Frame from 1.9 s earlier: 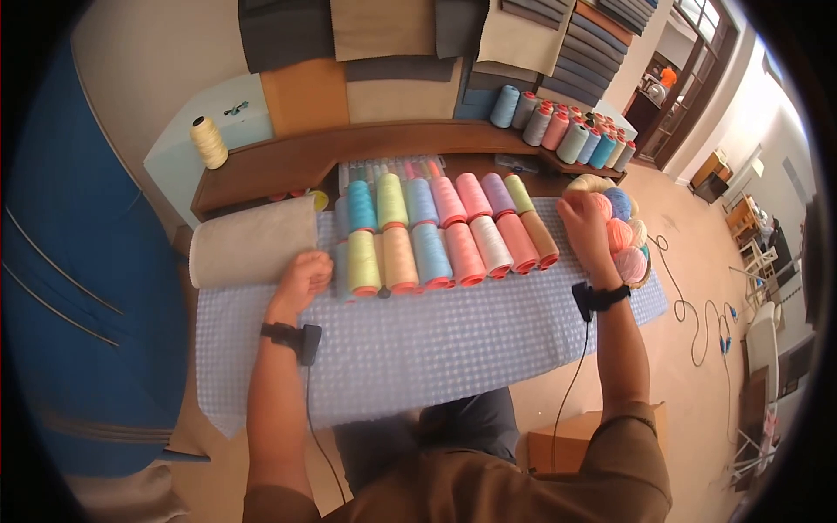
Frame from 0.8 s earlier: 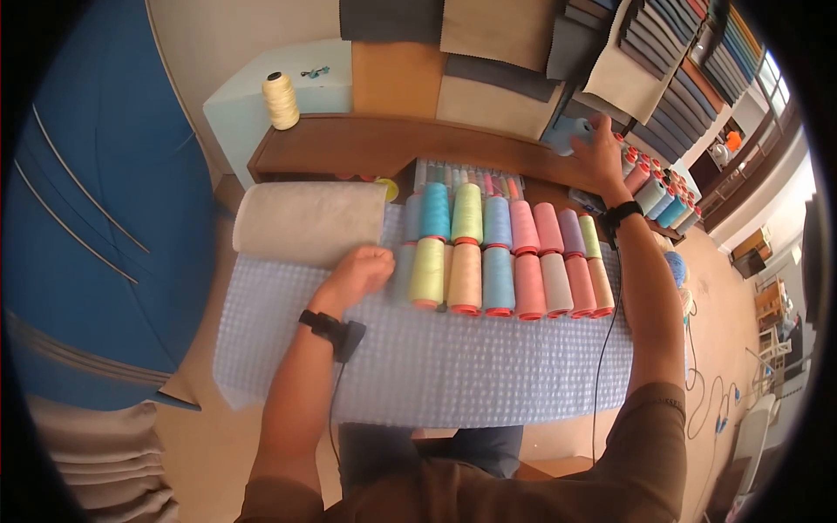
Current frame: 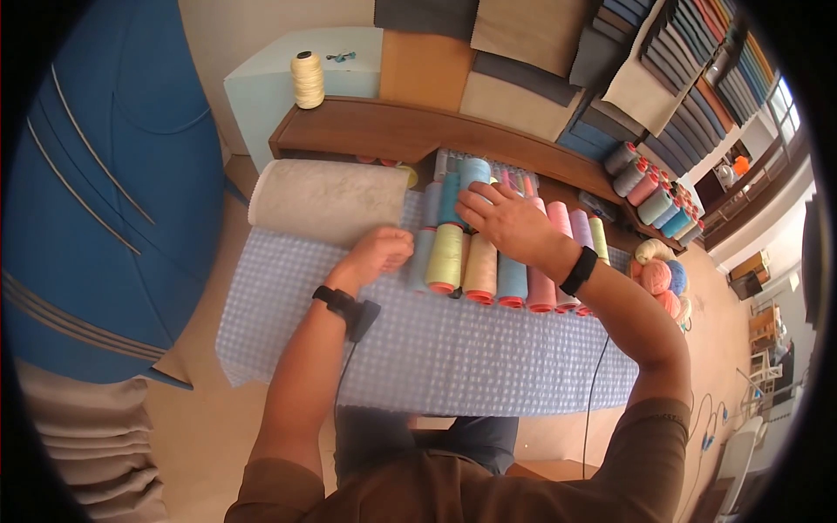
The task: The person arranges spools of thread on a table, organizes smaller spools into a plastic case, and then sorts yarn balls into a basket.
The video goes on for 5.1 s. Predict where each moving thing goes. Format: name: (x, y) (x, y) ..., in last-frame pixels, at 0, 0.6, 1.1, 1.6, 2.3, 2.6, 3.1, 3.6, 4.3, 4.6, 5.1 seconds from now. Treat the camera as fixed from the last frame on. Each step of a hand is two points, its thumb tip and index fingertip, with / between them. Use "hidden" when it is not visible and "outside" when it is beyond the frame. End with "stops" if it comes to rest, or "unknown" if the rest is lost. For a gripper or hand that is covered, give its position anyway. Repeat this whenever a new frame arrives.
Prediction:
light grey thread spool: (629, 177) (629, 177) (617, 174) (498, 233) (470, 244) (472, 242) (471, 257) stops
pale mint thread spool: (655, 207) (655, 207) (655, 207) (655, 207) (655, 207) (655, 207) (656, 208) (656, 209) (522, 186) (511, 194) (511, 202)
right hand: (484, 225)/(464, 208) (636, 183)/(648, 161) (627, 175)/(637, 168) (513, 248)/(510, 216) (478, 304)/(460, 283) (484, 301)/(467, 281) (634, 189)/(645, 171) (661, 206)/(672, 199) (539, 216)/(530, 189) (528, 229)/(512, 210) (616, 177)/(623, 159)

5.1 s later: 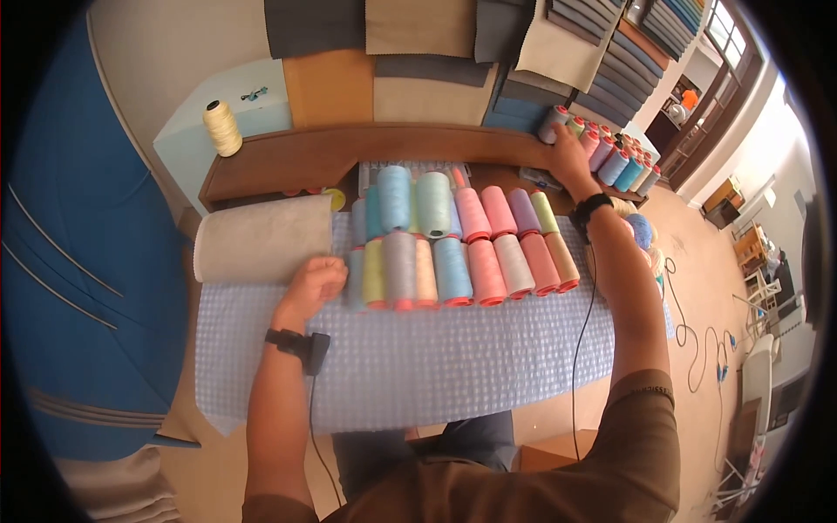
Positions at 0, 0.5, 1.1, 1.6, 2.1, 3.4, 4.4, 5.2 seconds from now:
grey thread spool: (551, 124) (551, 125) (522, 157) (434, 258) (436, 254) (439, 264) stops
coral pink thread spool: (588, 143) (588, 143) (588, 143) (588, 143) (588, 143) (564, 148) (464, 195) (463, 198)
right hand: (549, 144)/(552, 125) (561, 129)/(564, 108) (542, 157)/(555, 133) (460, 300)/(440, 280) (454, 305)/(431, 287) (570, 136)/(583, 131) (477, 227)/(478, 203) (476, 236)/(473, 215)

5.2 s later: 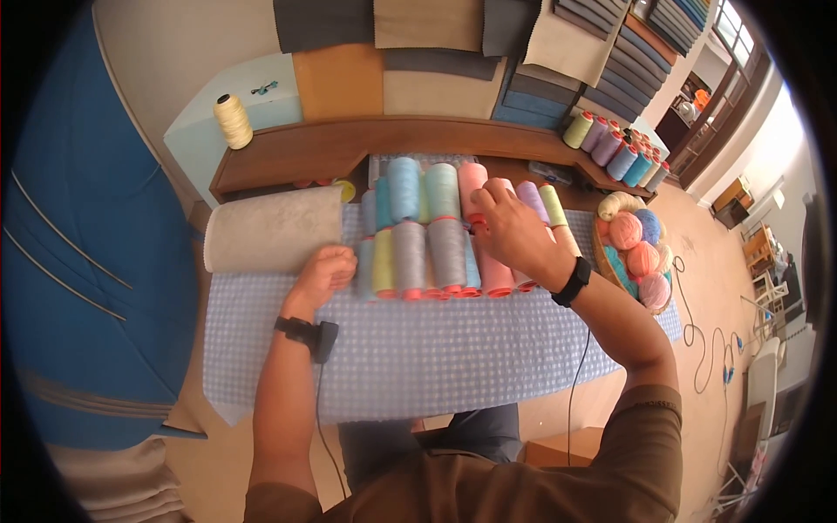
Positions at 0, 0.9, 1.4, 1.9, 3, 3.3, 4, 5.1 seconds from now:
lime green thread spool: (578, 129) (574, 131) (539, 185) (485, 248) stops
periwinkle blue thread spool: (621, 161) (621, 161) (621, 161) (621, 161) (618, 162) (596, 157) (501, 187) (503, 190)
right hand: (484, 227)/(481, 205) (582, 128)/(587, 115) (556, 194)/(570, 161) (493, 293)/(491, 274) (628, 157)/(634, 148) (603, 154)/(613, 143) (507, 217)/(517, 197) (603, 147)/(616, 143)

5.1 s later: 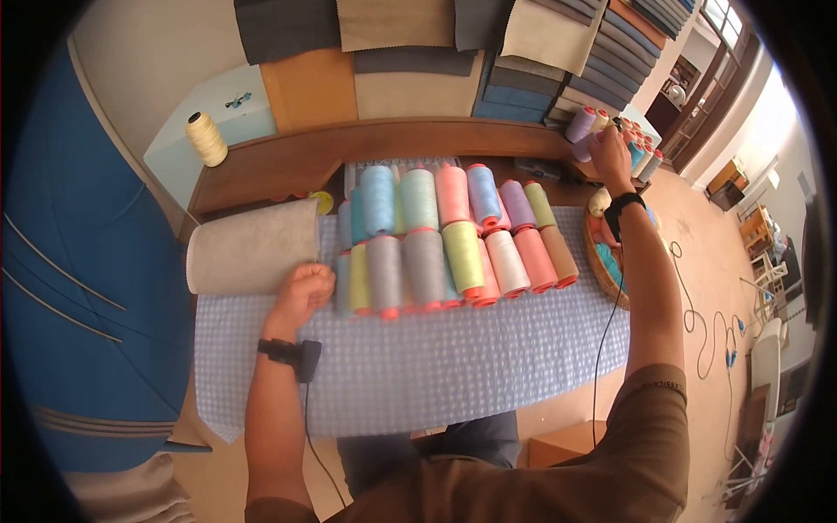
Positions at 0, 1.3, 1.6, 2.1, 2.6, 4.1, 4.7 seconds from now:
lavender thread spool: (585, 148) (497, 256) stops
purple thread spool: (579, 124) (579, 124) (579, 124) (578, 131) (544, 157) (513, 192) (513, 192)
teal thread spool: (636, 156) (636, 156) (636, 156) (636, 156) (636, 156) (622, 164) (561, 213)
right hand: (592, 139)/(605, 134) (536, 247)/(557, 231) (585, 140)/(597, 123) (587, 124)/(590, 112) (553, 163)/(563, 135) (630, 155)/(638, 146) (577, 234)/(596, 205)

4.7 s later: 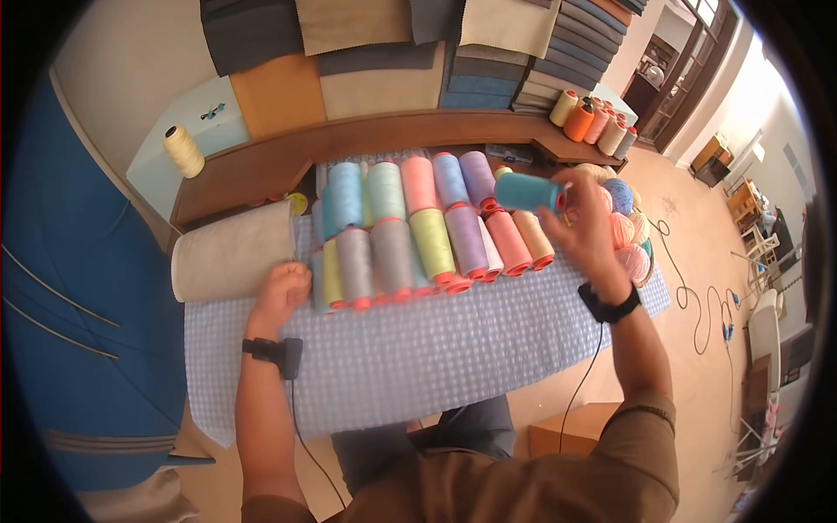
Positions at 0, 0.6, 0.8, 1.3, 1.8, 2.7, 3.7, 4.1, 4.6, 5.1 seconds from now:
teal thread spool: (527, 192) (501, 233) stops
orange thread spool: (578, 122) (578, 122) (578, 122) (574, 123) (574, 125) (505, 172) (508, 178) stops
pink thread spool: (596, 126) (596, 126) (596, 126) (596, 126) (596, 126) (596, 126) (591, 126) (579, 132) (559, 217) (538, 239)
right hand: (543, 211)/(560, 180) (519, 249)/(541, 227) (571, 152)/(582, 142) (584, 124)/(586, 108) (584, 120)/(591, 105) (507, 198)/(527, 183) (602, 120)/(604, 105) (588, 114)/(591, 105) (566, 233)/(582, 210) (541, 261)/(560, 249)

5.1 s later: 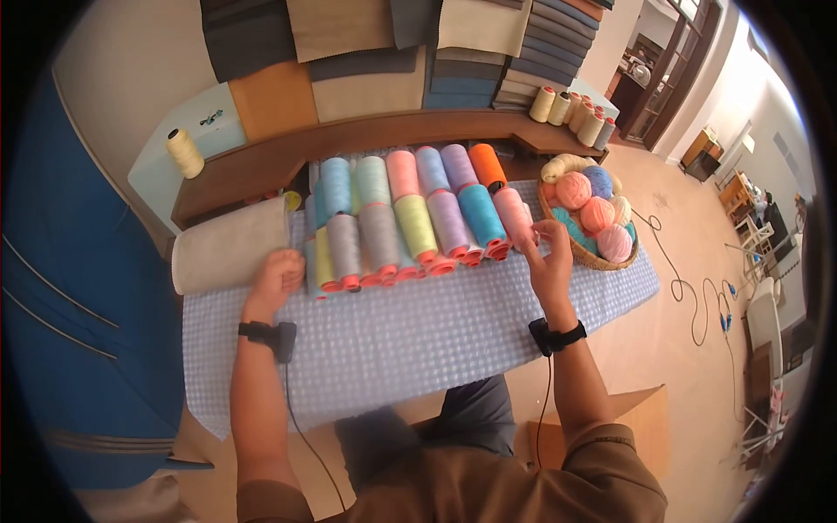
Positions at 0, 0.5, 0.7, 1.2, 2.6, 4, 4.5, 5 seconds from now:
pink thread spool: (514, 217) (514, 228) (518, 233) (518, 233) (518, 233) (518, 233) (518, 233) hidden
cream thread spool: (591, 127) (591, 127) (591, 127) (592, 125) (348, 155) (347, 173) stops
pale yellow thread spool: (541, 103) (541, 103) (541, 103) (541, 103) (541, 103) (541, 103) (533, 111) (366, 226)
right hand: (520, 239)/(538, 227) (527, 233)/(531, 222) (535, 235)/(536, 226) (595, 131)/(595, 126) (364, 149)/(359, 121) (546, 104)/(552, 86) (535, 102)/(544, 95) (354, 191)/(368, 182)

